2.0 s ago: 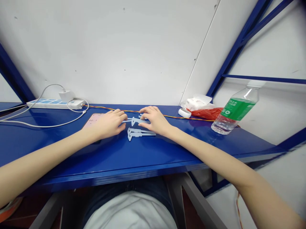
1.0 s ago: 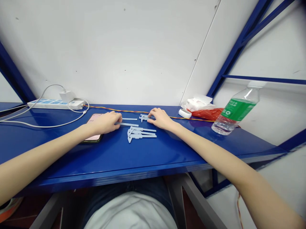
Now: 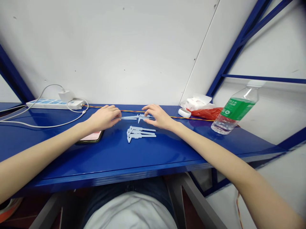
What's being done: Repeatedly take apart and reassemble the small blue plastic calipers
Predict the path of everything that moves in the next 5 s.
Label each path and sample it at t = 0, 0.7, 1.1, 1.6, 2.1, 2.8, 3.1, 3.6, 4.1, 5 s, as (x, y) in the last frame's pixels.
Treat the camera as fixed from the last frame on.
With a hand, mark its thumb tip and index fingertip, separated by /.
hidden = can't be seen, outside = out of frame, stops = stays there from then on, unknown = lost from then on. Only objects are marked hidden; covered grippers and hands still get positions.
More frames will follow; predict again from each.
blue plastic caliper beam: (129, 118) (131, 119) (131, 114) (132, 120) (130, 120) (134, 118) (134, 125) (147, 128) stops
blue plastic caliper slider: (142, 118) (137, 120) (141, 116) (137, 121) (135, 121) (138, 118) (138, 125) stops
left hand: (120, 118)/(119, 119) (129, 120)/(126, 121) (126, 120)/(122, 116) (129, 123)/(128, 123) (122, 123)/(127, 123) (126, 123)/(126, 123) (121, 122)/(121, 120) (117, 123)/(118, 124) (118, 121)/(117, 123) (119, 115)/(118, 115)
right hand: (144, 120)/(145, 118) (137, 124)/(138, 119) (142, 119)/(143, 117) (138, 123)/(138, 122) (136, 124)/(137, 122) (138, 123)/(141, 121) (138, 126)/(141, 126) (148, 118)/(148, 116) (151, 116)/(150, 119) (150, 112)/(148, 113)

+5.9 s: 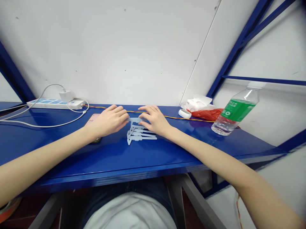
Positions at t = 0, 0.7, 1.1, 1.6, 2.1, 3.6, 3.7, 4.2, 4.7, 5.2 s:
blue plastic caliper beam: (134, 127) (134, 127) (134, 127) (134, 127) (134, 127) (134, 127) (134, 127) (134, 127) (134, 127) (132, 120)
blue plastic caliper beam: (131, 120) (127, 112) (130, 120) (128, 118) (134, 119) (139, 121) (138, 118) (128, 116) (125, 120) hidden
blue plastic caliper slider: (136, 120) (140, 115) (135, 120) (136, 118) (139, 119) (143, 122) (142, 119) (141, 117) (145, 121) hidden
left hand: (129, 120)/(126, 120) (121, 118)/(119, 117) (127, 121)/(126, 122) (120, 119)/(124, 117) (125, 125)/(124, 126) (123, 125)/(121, 127) (125, 123)/(122, 124) (124, 114)/(120, 120) (117, 116)/(115, 116) (132, 122)/(127, 127)
right hand: (139, 122)/(139, 120) (143, 117)/(145, 116) (138, 122)/(140, 120) (139, 120)/(141, 119) (140, 122)/(143, 122) (145, 123)/(146, 123) (143, 121)/(144, 120) (142, 120)/(142, 119) (139, 129)/(141, 127) (138, 124)/(138, 122)

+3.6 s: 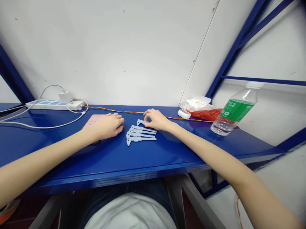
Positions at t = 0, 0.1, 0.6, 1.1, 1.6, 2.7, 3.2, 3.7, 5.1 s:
blue plastic caliper beam: (145, 135) (145, 135) (145, 135) (145, 135) (145, 135) (145, 135) (145, 135) (132, 134) (132, 121)
blue plastic caliper slider: (136, 135) (136, 135) (136, 135) (136, 135) (136, 135) (136, 135) (136, 135) (136, 134) (137, 122)
blue plastic caliper beam: (146, 132) (146, 132) (146, 132) (146, 132) (146, 132) (133, 128) hidden hidden hidden
blue plastic caliper slider: (137, 131) (137, 131) (137, 131) (137, 131) (137, 131) (138, 129) (143, 120) hidden hidden
blue plastic caliper beam: (147, 130) (147, 130) (147, 130) (147, 130) (132, 120) (128, 124) (128, 124) (128, 124) hidden
blue plastic caliper slider: (139, 128) (139, 128) (139, 128) (139, 128) (137, 122) hidden (143, 124) hidden hidden
blue plastic caliper beam: (139, 122) (138, 118) (128, 116) (124, 120) hidden (127, 120) (127, 120) (127, 120) hidden
left hand: (123, 126)/(121, 128) (124, 123)/(122, 125) (123, 114)/(120, 120) (117, 117)/(114, 117) (131, 122)/(127, 127) (127, 124)/(124, 128) unknown
right hand: (144, 123)/(146, 123) (143, 121)/(144, 120) (142, 120)/(142, 119) (139, 129)/(140, 127) (138, 125)/(138, 123) (138, 130)/(140, 130) (145, 123)/(145, 121) (136, 136)/(138, 134) (137, 125)/(138, 125)

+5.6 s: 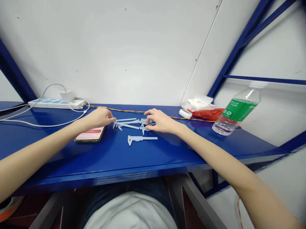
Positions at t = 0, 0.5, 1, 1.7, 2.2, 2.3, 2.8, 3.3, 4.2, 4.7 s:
blue plastic caliper beam: (146, 138) (133, 138) (134, 122) (128, 119) (128, 120) (128, 120) (128, 120) (131, 120) (129, 118) (130, 115)
blue plastic caliper slider: (137, 139) (137, 138) (139, 123) (145, 121) (145, 123) (145, 123) (145, 119) (145, 119) (144, 117) (143, 116)
left hand: (118, 119)/(112, 123) (122, 124)/(120, 125) (131, 118)/(126, 126) (124, 118)/(116, 123) (119, 118)/(114, 120) (122, 120)/(119, 117) (123, 127)/(121, 129) (121, 127)/(120, 128) (123, 118)/(119, 117) (124, 116)/(120, 116)
right hand: (146, 127)/(149, 127) (139, 144)/(139, 139) (140, 126)/(140, 124) (148, 125)/(148, 123) (149, 128)/(149, 128) (148, 127)/(148, 127) (148, 125)/(148, 123) (148, 123)/(147, 121) (146, 119)/(146, 117) (145, 119)/(145, 117)

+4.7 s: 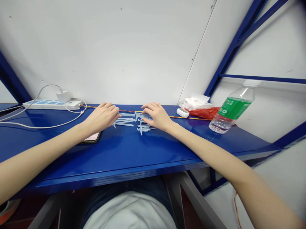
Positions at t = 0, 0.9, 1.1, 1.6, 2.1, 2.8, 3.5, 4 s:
blue plastic caliper beam: (127, 114) (128, 118) (126, 113) (131, 119) (129, 119) (134, 132) (145, 136) (145, 136)
blue plastic caliper slider: (141, 115) (135, 119) (139, 116) (136, 120) (134, 120) (137, 133) (136, 136) (136, 136)
left hand: (121, 115)/(117, 116) (127, 120)/(123, 120) (123, 116)/(119, 111) (127, 122)/(125, 122) (120, 121)/(124, 122) (119, 123)/(117, 121) (116, 122)/(113, 124) (118, 120)/(115, 122)
right hand: (143, 118)/(142, 116) (137, 122)/(136, 120) (141, 118)/(140, 117) (138, 122)/(136, 121) (137, 122)/(136, 121) (138, 134)/(140, 132) (144, 127)/(144, 125) (144, 129)/(146, 129)

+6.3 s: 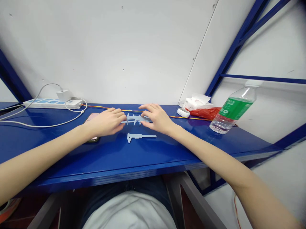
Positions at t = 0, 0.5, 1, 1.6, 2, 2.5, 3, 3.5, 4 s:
blue plastic caliper beam: (146, 136) (146, 136) (146, 136) (146, 136) (146, 136) (146, 136) (146, 136) (133, 138) (143, 136)
blue plastic caliper beam: (130, 118) (131, 120) (131, 118) (133, 118) (138, 122) (140, 126) (135, 130) stops
blue plastic caliper slider: (138, 119) (136, 121) (137, 120) (138, 119) (142, 122) (143, 125) (139, 130) stops
left hand: (125, 124)/(123, 123) (128, 122)/(127, 122) (125, 124)/(126, 123) (128, 125)/(130, 125) (128, 131)/(133, 128) (129, 133)/(135, 129) (117, 127)/(114, 131) (116, 122)/(115, 124) (111, 123)/(110, 125)
right hand: (142, 121)/(142, 120) (137, 123)/(138, 123) (136, 125)/(136, 125) (140, 122)/(141, 121) (143, 124)/(145, 123) (144, 127)/(146, 126) (140, 131)/(142, 131) (138, 138)/(139, 133) (147, 124)/(148, 124)

